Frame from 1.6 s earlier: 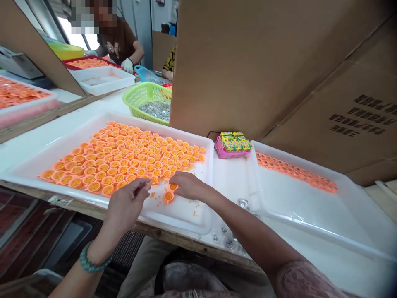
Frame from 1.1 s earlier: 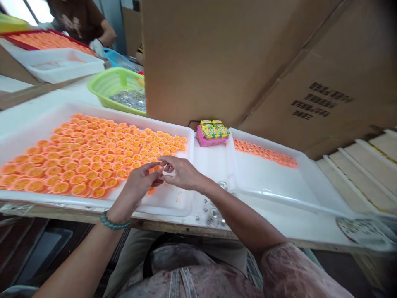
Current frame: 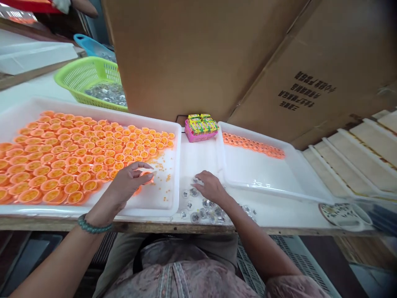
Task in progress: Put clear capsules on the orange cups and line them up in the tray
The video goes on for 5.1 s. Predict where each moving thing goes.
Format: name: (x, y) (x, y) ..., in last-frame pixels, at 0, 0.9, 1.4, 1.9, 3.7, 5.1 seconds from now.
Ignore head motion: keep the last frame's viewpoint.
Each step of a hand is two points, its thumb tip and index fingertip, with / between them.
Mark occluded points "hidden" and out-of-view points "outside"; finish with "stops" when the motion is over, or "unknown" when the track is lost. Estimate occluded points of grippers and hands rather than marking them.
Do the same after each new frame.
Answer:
orange cup: (146, 177) (144, 176) (147, 173) (154, 178) (231, 158) (229, 157)
orange cup: (138, 190) hidden hidden hidden (139, 187) (135, 176)
clear capsule: (195, 181) (177, 174) (156, 173) (157, 174) (231, 157) (229, 157)
left hand: (156, 174)/(152, 168) (150, 169)/(148, 171) (145, 169)/(146, 167) (153, 171)/(158, 173) (139, 190)/(138, 187) (141, 178)/(138, 171)
right hand: (194, 185)/(195, 180) (182, 171)/(178, 172) (155, 172)/(158, 172) (158, 170)/(157, 171) (235, 142)/(233, 144) (161, 175)/(159, 178)

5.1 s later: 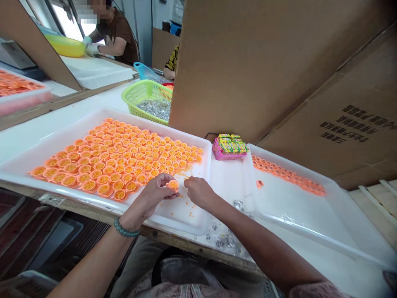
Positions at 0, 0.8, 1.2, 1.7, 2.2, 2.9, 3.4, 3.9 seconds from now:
orange cup: (173, 185) (186, 188) (187, 189) stops
clear capsule: hidden hidden (217, 207) (218, 199) (211, 188) (209, 189) (204, 189) (191, 189)
left hand: (180, 189)/(177, 182) (192, 193)/(189, 187) (193, 192)/(189, 187) (191, 195)/(189, 188) (189, 195)/(188, 188) (190, 196)/(189, 188) (190, 195)/(190, 188) (193, 200)/(197, 188)
right hand: (192, 188)/(188, 191) (214, 184)/(207, 185) (220, 206)/(215, 208) (222, 196)/(222, 191) (217, 187)/(217, 180) (211, 190)/(210, 184) (204, 192)/(206, 188) (191, 192)/(191, 187)

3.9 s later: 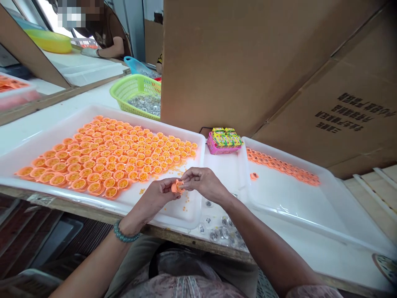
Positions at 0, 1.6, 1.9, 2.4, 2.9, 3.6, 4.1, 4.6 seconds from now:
orange cup: (177, 187) (257, 180) (254, 182) stops
orange cup: hidden hidden hidden (161, 179) (166, 173) (178, 184) (175, 182) (173, 182)
clear capsule: (180, 184) (258, 180) (255, 181) stops
thin small stick tool: hidden hidden hidden hidden hidden hidden (188, 187) (189, 172)
left hand: (183, 194)/(187, 183) (160, 169)/(156, 165) (142, 164)/(138, 160) (141, 165)/(139, 162) (162, 170)/(165, 168) (181, 181)/(182, 179) (178, 179)/(180, 177) (174, 177)/(174, 179)
right hand: (179, 187)/(181, 182) (255, 168)/(252, 171) (185, 167)/(184, 168) (160, 184)/(163, 176) (165, 178)/(164, 170) (187, 184)/(182, 180) (182, 185)/(177, 187) (187, 173)/(183, 175)

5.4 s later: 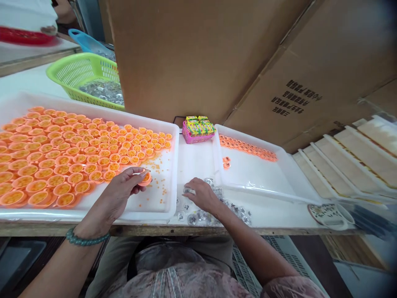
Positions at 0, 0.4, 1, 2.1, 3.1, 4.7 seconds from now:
orange cup: (145, 178) (146, 178) (146, 179) (147, 177) (144, 176) (228, 169)
clear capsule: (187, 190) (192, 180) (192, 176) (164, 173) (146, 173) (229, 168)
left hand: (150, 172)/(147, 173) (149, 172)/(147, 173) (150, 173)/(148, 174) (154, 182)/(151, 171) (151, 178)/(152, 166) (130, 164)/(127, 161)
right hand: (186, 194)/(186, 188) (190, 184)/(190, 179) (195, 178)/(193, 171) (166, 173)/(165, 166) (146, 173)/(149, 173) (228, 155)/(230, 158)

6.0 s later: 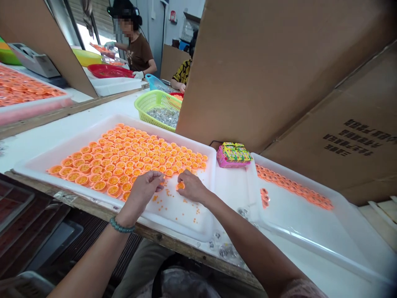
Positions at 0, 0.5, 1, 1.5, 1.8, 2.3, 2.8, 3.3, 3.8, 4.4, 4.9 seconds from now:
orange cup: (181, 186) (178, 188) (184, 193) (192, 198) (192, 199) (186, 195) (187, 193) (186, 190) (185, 189) (188, 192) (189, 193)
clear capsule: hidden hidden hidden hidden hidden (220, 212) (228, 196) (193, 188) (197, 195) (195, 193) (192, 193)
thin small stick tool: hidden hidden (198, 200) (205, 198) (210, 191) hidden hidden hidden hidden hidden hidden
left hand: (166, 176)/(165, 176) (178, 181)/(182, 185) (189, 189)/(190, 188) (193, 197)/(196, 192) (191, 197)/(195, 193) (186, 193)/(188, 189) (189, 192)/(189, 185) (190, 189)/(188, 185) (190, 190)/(187, 185) (194, 198)/(191, 186) (196, 200)/(199, 192)
right hand: (179, 190)/(179, 184) (184, 190)/(178, 187) (191, 200)/(191, 201) (197, 198)/(194, 201) (206, 192)/(209, 192) (221, 212)/(220, 210) (229, 200)/(227, 191) (196, 191)/(196, 184) (198, 192)/(196, 184) (196, 192)/(196, 188) (193, 193)/(192, 191)

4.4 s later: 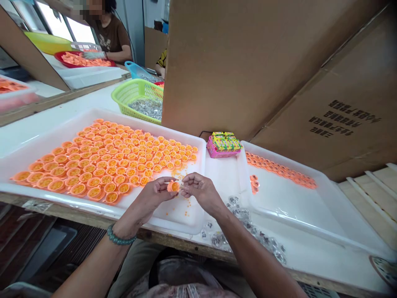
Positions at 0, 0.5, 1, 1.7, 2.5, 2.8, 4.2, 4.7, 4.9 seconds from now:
orange cup: (174, 187) (174, 189) (172, 188) (173, 188) (174, 188) (174, 184) (172, 188) (177, 189) (179, 194)
clear capsule: (181, 187) (178, 188) (175, 189) (175, 187) (175, 187) (175, 183) (172, 187) (178, 188) (180, 192)
thin small stick tool: hidden hidden hidden hidden hidden hidden (185, 197) (190, 191) hidden
left hand: (179, 193)/(178, 180) (181, 195)/(185, 186) (181, 192)/(185, 186) (181, 192)/(180, 186) (180, 193)/(181, 184) (180, 189)/(182, 181) (180, 192)/(183, 185) (184, 194)/(175, 173) (186, 199)/(176, 173)
right hand: (181, 186)/(183, 182) (178, 188)/(178, 185) (177, 188)/(177, 187) (178, 186)/(180, 185) (180, 185)/(178, 185) (178, 194)/(174, 180) (176, 196)/(168, 184) (180, 189)/(176, 183) (179, 195)/(178, 191)

